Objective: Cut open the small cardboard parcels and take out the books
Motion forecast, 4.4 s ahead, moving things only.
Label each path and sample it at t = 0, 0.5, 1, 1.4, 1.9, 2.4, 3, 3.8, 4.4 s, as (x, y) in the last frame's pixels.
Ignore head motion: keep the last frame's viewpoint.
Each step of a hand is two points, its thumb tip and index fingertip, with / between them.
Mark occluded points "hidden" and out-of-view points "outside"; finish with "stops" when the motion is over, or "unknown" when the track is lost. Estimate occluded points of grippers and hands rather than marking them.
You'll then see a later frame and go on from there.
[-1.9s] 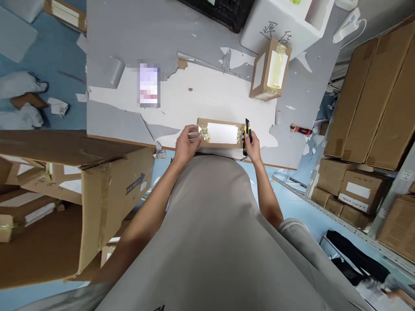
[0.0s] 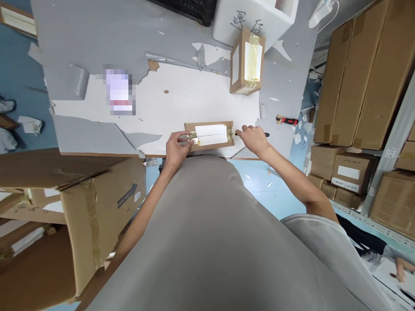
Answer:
long cardboard parcel with white label: (209, 135) (202, 136) (209, 135) (210, 135) (198, 138) (178, 135) stops
black and yellow utility knife: (252, 134) (250, 138) (247, 136) (248, 136) (232, 147) (217, 137) (221, 137) (213, 141) (222, 153)
left hand: (192, 141)/(190, 134) (185, 142)/(182, 135) (191, 141)/(189, 133) (191, 141)/(190, 133) (179, 140)/(176, 133) (157, 140)/(153, 133) (207, 143)/(206, 130) (205, 139)/(206, 125) (209, 145)/(206, 129)
right hand: (246, 134)/(240, 135) (241, 139)/(234, 136) (240, 136)/(234, 136) (241, 136)/(235, 136) (227, 147)/(220, 141) (215, 138)/(205, 134) (218, 140)/(214, 132) (209, 141)/(207, 142) (215, 150)/(213, 155)

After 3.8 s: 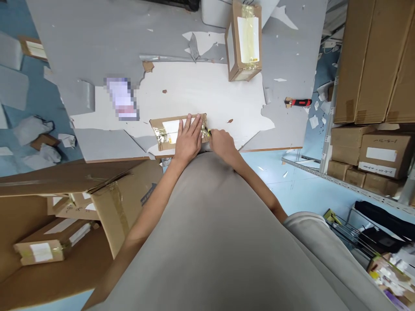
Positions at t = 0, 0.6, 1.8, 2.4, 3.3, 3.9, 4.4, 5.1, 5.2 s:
long cardboard parcel with white label: (180, 131) (180, 133) (192, 125) (184, 129) (212, 123) (214, 122) stops
black and yellow utility knife: (213, 135) (224, 146) (221, 127) (224, 132) (236, 115) (201, 133) (198, 137) (200, 141) (201, 141)
left hand: (206, 133)/(205, 118) (211, 140)/(207, 123) (206, 129)/(203, 112) (191, 137)/(191, 121) (193, 129)/(191, 128) (192, 119)/(189, 118) (193, 121)/(190, 119) stops
right hand: (211, 136)/(209, 137) (218, 144)/(216, 149) (216, 126)/(214, 129) (218, 124)/(218, 127) (234, 116)/(232, 113) (201, 138)/(202, 133) (195, 140)/(199, 134) (198, 144)/(198, 142) (202, 146)/(202, 145)

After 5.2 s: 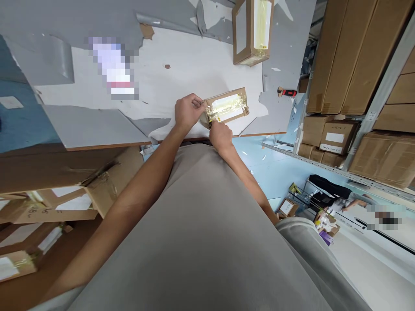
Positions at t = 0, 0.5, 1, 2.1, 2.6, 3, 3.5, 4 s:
long cardboard parcel with white label: (226, 106) (223, 104) (223, 106) (224, 106) (221, 106) (216, 108) (205, 108) (209, 109)
black and yellow utility knife: (211, 124) (249, 112) (246, 112) (257, 107) (260, 107) (251, 112) (236, 111) hidden
left hand: (203, 105)/(201, 103) (201, 96)/(197, 90) (207, 118)/(204, 105) (207, 112)/(206, 103) (203, 113)/(203, 103) (201, 113)/(198, 104) (183, 110)/(174, 107) (198, 115)/(193, 105)
right hand: (214, 129)/(211, 128) (248, 114)/(247, 109) (246, 114)/(241, 109) (246, 107)/(244, 111) (255, 108)/(247, 109) (251, 112)/(245, 109) (237, 105)/(229, 108) unknown

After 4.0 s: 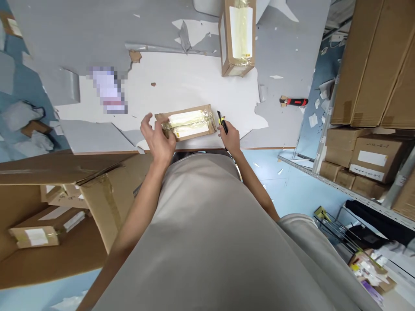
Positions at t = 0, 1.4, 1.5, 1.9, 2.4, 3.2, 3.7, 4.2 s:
black and yellow utility knife: hidden (215, 128) (214, 130) (216, 134) (215, 133) (213, 145) (220, 135) (216, 133)
left hand: (174, 129)/(170, 119) (207, 127)/(211, 113) (207, 128)/(210, 115) (209, 129)/(211, 114) (210, 130)/(211, 115) (206, 132)/(209, 118) (201, 126)/(206, 117) (202, 123)/(204, 122)

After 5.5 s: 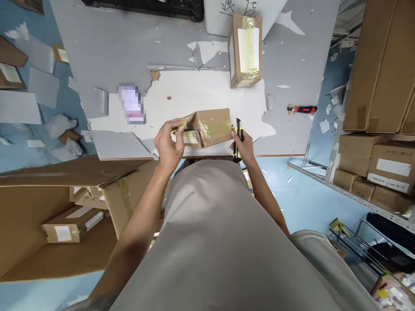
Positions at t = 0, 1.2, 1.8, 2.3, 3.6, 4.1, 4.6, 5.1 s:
long cardboard parcel with white label: (206, 128) (187, 130) (191, 132) (190, 131) (204, 126) (203, 127) stops
black and yellow utility knife: (238, 139) (214, 137) (214, 133) hidden (246, 131) stops
left hand: (184, 127)/(184, 123) (203, 133)/(204, 117) (210, 134)/(210, 120) (208, 133)/(208, 117) (180, 128)/(179, 124) (190, 149)/(188, 132) (200, 149)/(211, 139) (191, 145)/(199, 139)
right hand: (229, 128)/(230, 132) (210, 136)/(209, 130) (210, 138)/(212, 129) unknown

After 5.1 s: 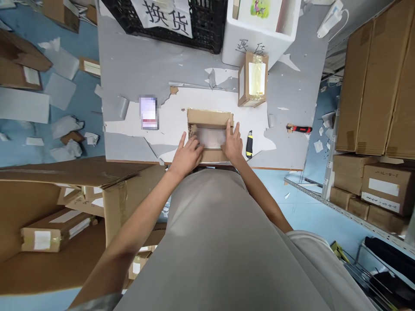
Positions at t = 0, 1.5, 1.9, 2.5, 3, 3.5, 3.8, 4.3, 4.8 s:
long cardboard parcel with white label: (210, 136) (211, 141) (211, 140) (211, 136) (213, 135) (213, 148) (213, 148) (213, 148) hidden
colourful book in translucent sleeve: (211, 138) (218, 139) (217, 138) (217, 135) (214, 119) (189, 124) (159, 122) (154, 121) (127, 131)
white packing sheet: hidden hidden hidden hidden hidden (209, 106) (224, 107) (214, 118) (214, 118)
left hand: (200, 152)/(207, 147) (213, 143)/(218, 141) (212, 143)/(215, 141) (213, 138)/(214, 140) (201, 125)/(209, 121) (190, 127)/(168, 123) (156, 126)/(146, 121) (160, 129)/(157, 119) (139, 125)/(155, 125)
right hand: (219, 140)/(228, 121) (237, 144)/(230, 141) (236, 144)/(229, 139) (236, 144)/(229, 135) (236, 134)/(232, 127) (225, 129)/(222, 126) (241, 120)/(246, 116) (177, 135)/(179, 138) (178, 141)/(192, 125)

